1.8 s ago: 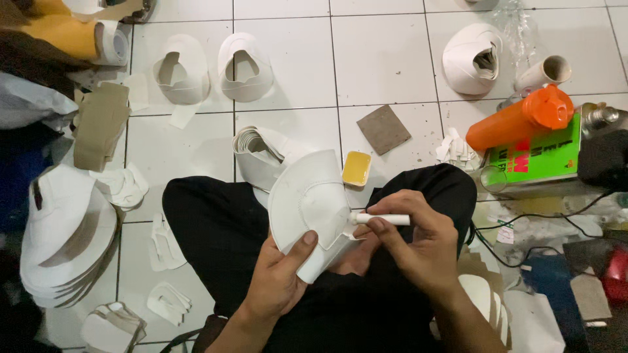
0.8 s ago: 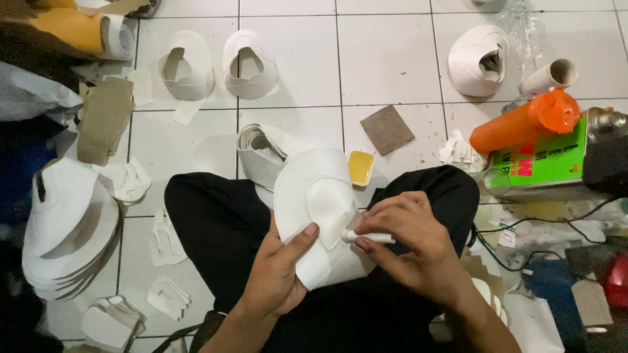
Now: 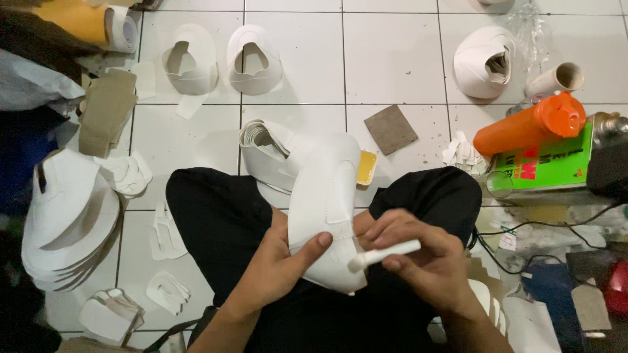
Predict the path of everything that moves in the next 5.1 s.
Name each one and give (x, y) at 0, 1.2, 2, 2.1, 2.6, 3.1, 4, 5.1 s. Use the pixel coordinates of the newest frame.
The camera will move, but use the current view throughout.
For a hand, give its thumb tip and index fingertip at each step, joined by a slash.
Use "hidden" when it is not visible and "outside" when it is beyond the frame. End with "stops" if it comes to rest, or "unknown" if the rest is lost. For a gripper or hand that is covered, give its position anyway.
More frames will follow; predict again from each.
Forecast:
white shoe upper: (324, 212) (327, 227) (284, 208) (280, 207) (271, 196) (275, 197) (304, 225) (297, 213)
white glue applicator stick: (386, 254) (372, 258) (367, 168) (366, 168) (373, 182) (365, 188) (355, 224) (361, 250)
left hand: (327, 241)/(328, 224) (326, 238)/(327, 228) (281, 241)/(287, 221) (279, 241)/(285, 219) (280, 238)/(281, 213) (290, 245)/(287, 219) (314, 268)/(318, 234) (308, 250)/(307, 217)
right hand: (383, 263)/(376, 250) (383, 263)/(374, 259) (363, 175)/(365, 172) (363, 175)/(364, 172) (366, 188)/(374, 190) (366, 194)/(373, 195) (352, 232)/(347, 225) (355, 262)/(350, 249)

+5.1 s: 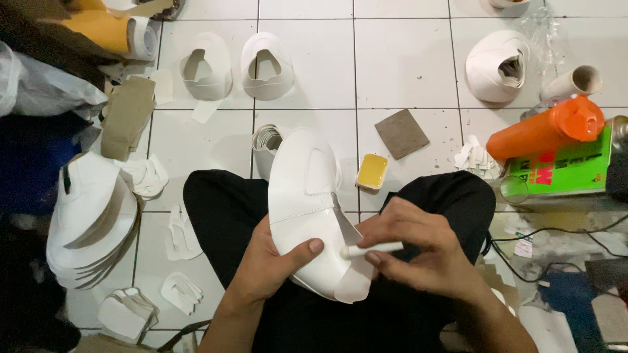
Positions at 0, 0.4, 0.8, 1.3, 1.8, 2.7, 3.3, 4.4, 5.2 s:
white shoe upper: (309, 214) (300, 201) (337, 195) (417, 115) (365, 28) (318, 62) stops
white shoe upper: hidden hidden (297, 150) (297, 150) (297, 150) (293, 157) (227, 150) (274, 232) (319, 249)
white glue applicator stick: (373, 249) (422, 257) (382, 246) (445, 101) (354, 8) (312, 95) (381, 171) (382, 189) (414, 215)
left hand: (320, 249)/(319, 218) (301, 227)/(300, 199) (321, 192)/(331, 177) (295, 199)/(310, 196) (260, 182)/(265, 176) (270, 166)/(253, 160) (218, 167)/(188, 152) (221, 224)/(250, 198) (319, 237)/(328, 222)
right hand: (367, 261)/(362, 248) (416, 274)/(401, 263) (381, 256)/(374, 250) (442, 107)/(435, 107) (358, 14)/(353, 20) (312, 105)/(311, 102) (378, 179)/(379, 172) (378, 191)/(389, 200) (414, 225)/(416, 209)

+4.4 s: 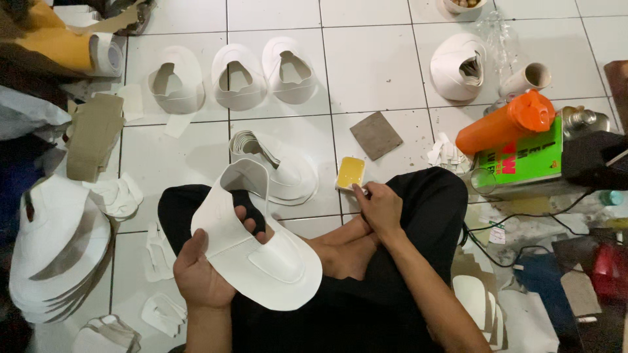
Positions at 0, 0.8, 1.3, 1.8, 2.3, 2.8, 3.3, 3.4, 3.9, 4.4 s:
white shoe upper: (255, 240) (302, 253) (312, 263) (316, 263) (313, 263) (313, 261) (314, 264) (310, 261) stops
white glue applicator stick: (361, 189) (389, 210) (373, 218) (371, 229) (368, 246) (376, 222) (368, 225) (372, 246) (373, 228) (362, 250)
left hand: (200, 237)/(229, 209) (300, 240)/(308, 225) (309, 252)/(319, 245) (310, 251)/(320, 238) (308, 249)/(318, 238) (310, 250)/(320, 236) (311, 251)/(320, 235) (307, 249)/(316, 233) (307, 244)/(317, 226) (303, 238)/(308, 220)
right hand: (357, 191)/(369, 199) (390, 220)/(391, 205) (368, 227)/(369, 216) (365, 239)/(362, 230) (365, 252)/(361, 241) (371, 232)/(368, 223) (367, 236)/(362, 226) (372, 253)/(366, 243) (367, 242)/(361, 232) (359, 258)/(355, 247)

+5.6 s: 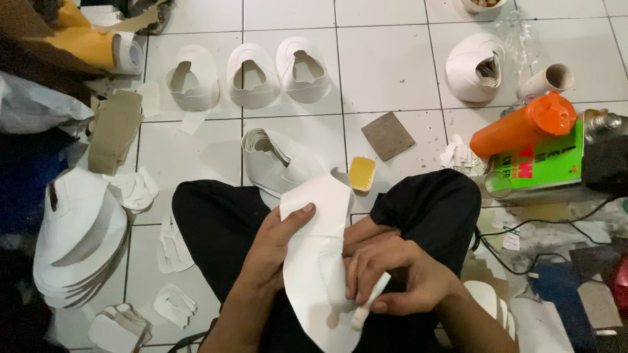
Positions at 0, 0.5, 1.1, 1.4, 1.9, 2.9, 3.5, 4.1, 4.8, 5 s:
white shoe upper: (319, 257) (326, 252) (323, 250) (323, 258) (316, 262) (310, 222) (311, 223) (319, 210) (324, 227) (328, 230)
white glue applicator stick: (371, 299) (368, 254) (364, 238) (365, 238) (385, 264) (377, 221) (365, 232) (359, 264) (370, 240) (371, 236)
left hand: (311, 212)/(323, 207) (327, 254)/(334, 235) (324, 257)/(326, 234) (326, 257)/(332, 239) (319, 252)/(327, 222) (306, 245)/(311, 213) (306, 238)/(316, 208) (299, 218)/(332, 202) (327, 247)/(335, 248) (328, 246)/(332, 253)
right hand: (372, 310)/(364, 306) (371, 264)/(360, 258) (357, 247)/(355, 237) (355, 255)/(353, 244) (378, 282)/(372, 275) (370, 225)/(372, 218) (354, 241)/(356, 232) (355, 273)/(351, 267) (361, 245)/(363, 240) (361, 243)/(364, 238)

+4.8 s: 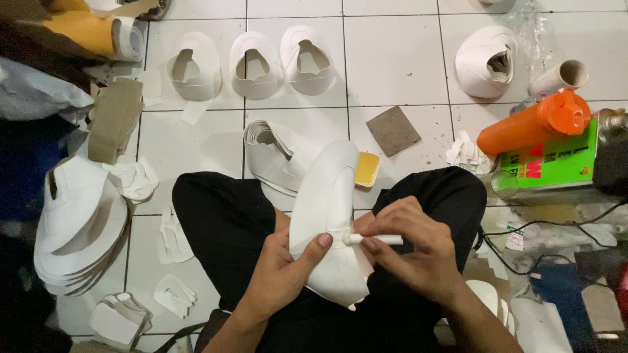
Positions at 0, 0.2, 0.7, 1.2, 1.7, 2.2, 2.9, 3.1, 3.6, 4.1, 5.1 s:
white shoe upper: (326, 224) (330, 227) (330, 232) (324, 229) (327, 227) (324, 227) (319, 221) (313, 215) (310, 214) (306, 210) (394, 121)
white glue applicator stick: (374, 239) (375, 235) (387, 234) (375, 248) (381, 241) (378, 257) (392, 241) (376, 253) (376, 258) (380, 269) (401, 95)
left hand: (329, 245)/(336, 245) (330, 244)/(334, 250) (334, 269)/(338, 230) (334, 264)/(330, 229) (338, 264)/(334, 228) (336, 258)/(327, 221) (331, 250)/(331, 223) (328, 247)/(330, 225) (321, 243)/(324, 222) (316, 235)/(315, 212) (278, 203)/(295, 199)
right hand: (364, 245)/(366, 239) (365, 242)/(368, 237) (385, 243)/(382, 232) (374, 259)/(370, 251) (374, 248)/(368, 241) (369, 260)/(370, 255) (378, 249)/(378, 238) (367, 264)/(365, 249) (370, 268)/(366, 254) (373, 282)/(368, 268) (400, 108)/(390, 105)

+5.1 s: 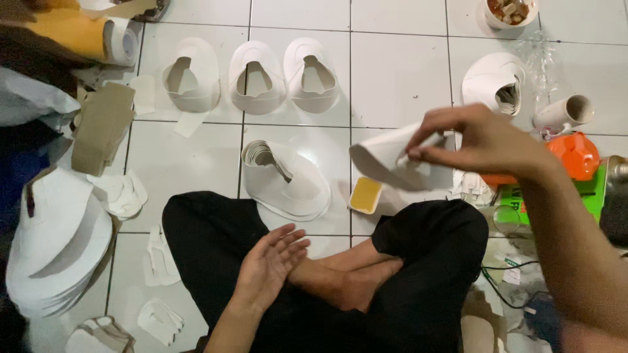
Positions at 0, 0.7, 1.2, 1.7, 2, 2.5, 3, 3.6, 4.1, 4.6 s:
white shoe upper: (402, 159) (368, 79) stops
white glue applicator stick: (420, 150) (358, 112) (398, 188) (403, 196) (397, 189) (403, 188) (409, 185) stops
nested stack of white shoe uppers: (286, 181) (285, 178) (305, 196) stops
flat white U-shaped cutouts: (160, 259) (160, 259) (160, 259) (160, 259) (160, 259) (160, 259) (160, 259) (160, 259) (159, 247) (159, 233)
left hand: (277, 239)/(294, 233) (284, 176)/(240, 180) (294, 196)/(280, 170) (194, 238)/(185, 228) (175, 284)/(172, 278) (353, 188)/(357, 194) (295, 231)/(297, 218) (184, 254)/(147, 269) (172, 254)/(151, 260) (180, 238)/(166, 247)
right hand: (418, 163)/(407, 159) (351, 122)/(355, 123) (396, 190)/(395, 187) (406, 198)/(403, 194) (398, 193)/(401, 190) (406, 190)/(406, 191) (412, 189)/(413, 189) stops

